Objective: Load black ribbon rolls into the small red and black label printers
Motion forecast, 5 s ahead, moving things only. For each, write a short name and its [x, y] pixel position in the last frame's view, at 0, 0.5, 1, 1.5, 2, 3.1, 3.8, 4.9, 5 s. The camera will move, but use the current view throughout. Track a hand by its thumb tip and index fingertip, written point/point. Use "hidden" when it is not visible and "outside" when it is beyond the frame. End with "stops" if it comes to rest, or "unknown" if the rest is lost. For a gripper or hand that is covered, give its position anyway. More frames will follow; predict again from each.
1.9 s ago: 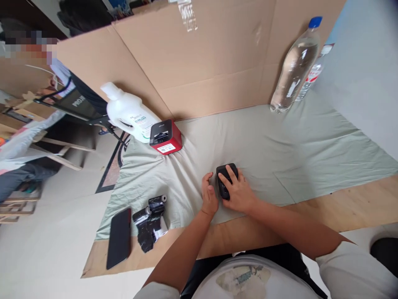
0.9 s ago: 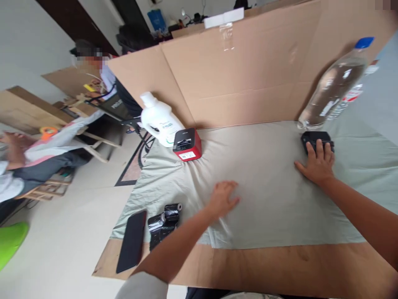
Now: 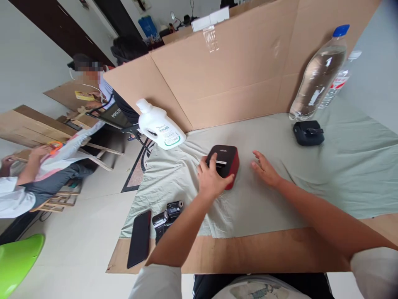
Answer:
red label printer with black lid: [223, 164] [247, 181] [245, 181] [246, 180] [245, 180] [245, 182] [244, 183] [248, 183] [248, 182]
black ribbon roll: hidden hidden hidden hidden [244, 180] [217, 182] [169, 194] stops
black ribbon roll: [175, 207] [175, 207] [175, 207] [175, 207] [175, 207] [175, 207] [175, 207] [247, 175] [247, 175]
left hand: [231, 174]/[214, 153] [261, 208]/[244, 185] [230, 193]/[225, 174] [232, 191]/[226, 164] [231, 178]/[232, 166] [215, 185]/[216, 174] [169, 201]/[174, 187] [247, 180]/[249, 174] [248, 180]/[248, 175]
right hand: [251, 163]/[250, 153] [255, 158]/[248, 161] [247, 209]/[248, 200] [247, 206]/[248, 200] [248, 205]/[248, 198] [254, 208]/[257, 181] [253, 207]/[255, 181] [249, 208]/[255, 182] [247, 207]/[251, 187]

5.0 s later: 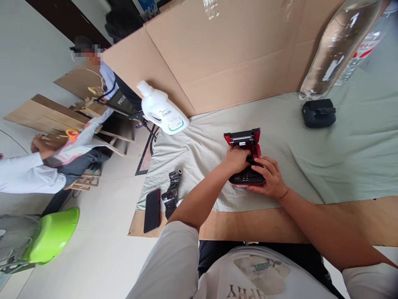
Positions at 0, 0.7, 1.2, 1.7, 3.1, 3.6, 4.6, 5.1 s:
small black label printer: [318, 113] [318, 113] [318, 113] [318, 113] [318, 113] [318, 113] [233, 157] [241, 161]
red label printer with black lid: [247, 163] [246, 162] [246, 163] [246, 164] hidden [183, 132] stops
left hand: [249, 162]/[249, 158] [238, 163]/[236, 145] [235, 174]/[236, 162] [233, 178]/[232, 164] unknown
right hand: [246, 187]/[251, 168] [246, 186]/[249, 174] [244, 185]/[253, 165] [251, 187]/[256, 164] [252, 169]/[248, 167] [270, 142]/[271, 137] [235, 173]/[236, 158] [240, 163]/[248, 145]

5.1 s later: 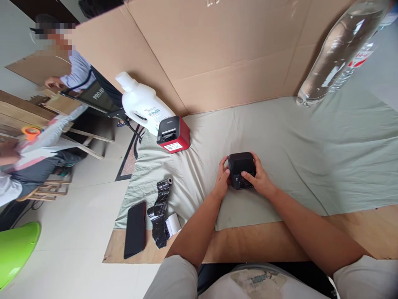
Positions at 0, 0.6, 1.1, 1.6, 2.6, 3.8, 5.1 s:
small black label printer: [241, 169] [243, 172] [245, 177] [247, 183] [251, 188] [247, 185] [252, 191]
black ribbon roll: hidden hidden [247, 183] [247, 183] [248, 181] [190, 222] [190, 222]
white label roll: [173, 223] [173, 223] [173, 223] [173, 223] [173, 223] [174, 226] [248, 178]
left hand: [229, 169]/[228, 156] [233, 172]/[232, 160] [234, 176]/[236, 163] [236, 178]/[237, 168] [249, 180]/[250, 176] [175, 235]/[180, 214] [237, 183]/[256, 175]
right hand: [241, 172]/[248, 151] [242, 176]/[249, 150] [251, 170]/[249, 159] [256, 160]/[262, 172] [252, 160]/[254, 169] [250, 159]/[253, 167] [248, 159]/[247, 165]

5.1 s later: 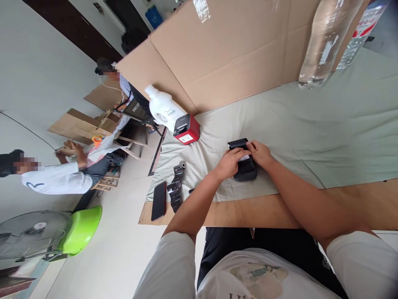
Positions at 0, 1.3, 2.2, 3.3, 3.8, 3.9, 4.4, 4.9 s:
left hand: [234, 162]/[251, 154] [241, 158]/[246, 154] [242, 165]/[236, 156] [230, 164]/[227, 153] [233, 164]/[228, 152] [232, 163]/[227, 151] [235, 167]/[229, 150] [222, 160]/[228, 151]
right hand: [245, 142]/[247, 149] [246, 143]/[246, 149] [241, 151]/[242, 148] [236, 161]/[237, 148] [235, 165]/[235, 152] [235, 164]/[236, 151] [236, 156]/[240, 147] [236, 157]/[240, 147]

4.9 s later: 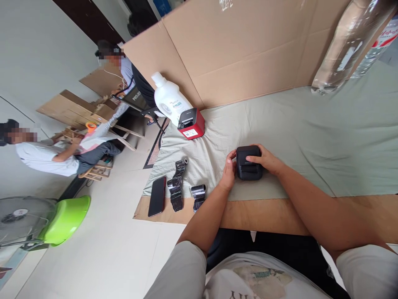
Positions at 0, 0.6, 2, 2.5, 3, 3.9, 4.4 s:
small black label printer: [249, 162] [250, 163] [332, 108] stops
red label printer with black lid: [192, 124] [192, 124] [192, 124] [198, 124] [252, 152] stops
left hand: [231, 159]/[236, 150] [244, 164]/[235, 152] [176, 118]/[177, 122] [188, 126]/[190, 124] unknown
right hand: [245, 157]/[248, 147] [247, 151]/[251, 140] [228, 128]/[231, 116] unknown

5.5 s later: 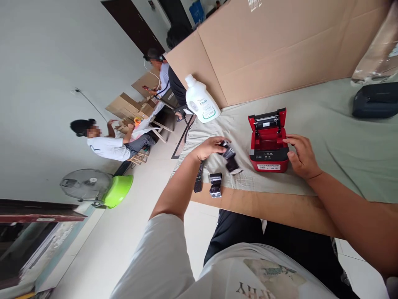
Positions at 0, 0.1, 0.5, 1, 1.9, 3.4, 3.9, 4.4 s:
red label printer with black lid: [269, 146] [269, 147] [269, 147] [269, 146] [269, 148] [269, 146] [268, 148] [245, 132]
black ribbon roll: [203, 153] [203, 153] [203, 153] [203, 153] [273, 143] hidden hidden hidden
black ribbon roll: [227, 151] [213, 161] [210, 163] [207, 164] stops
left hand: [227, 152]/[230, 145] [216, 163]/[219, 157] [212, 175]/[219, 168] [206, 156]/[209, 150] [271, 147]/[273, 141] [258, 154]/[259, 143] [252, 153]/[253, 142] [228, 127]/[236, 128]
right hand: [288, 152]/[281, 141] [288, 152]/[280, 140] [288, 151]/[280, 140] [288, 151]/[281, 141] [286, 151]/[283, 141] [267, 166]/[276, 142] [287, 147]/[282, 142] [273, 159]/[269, 148]

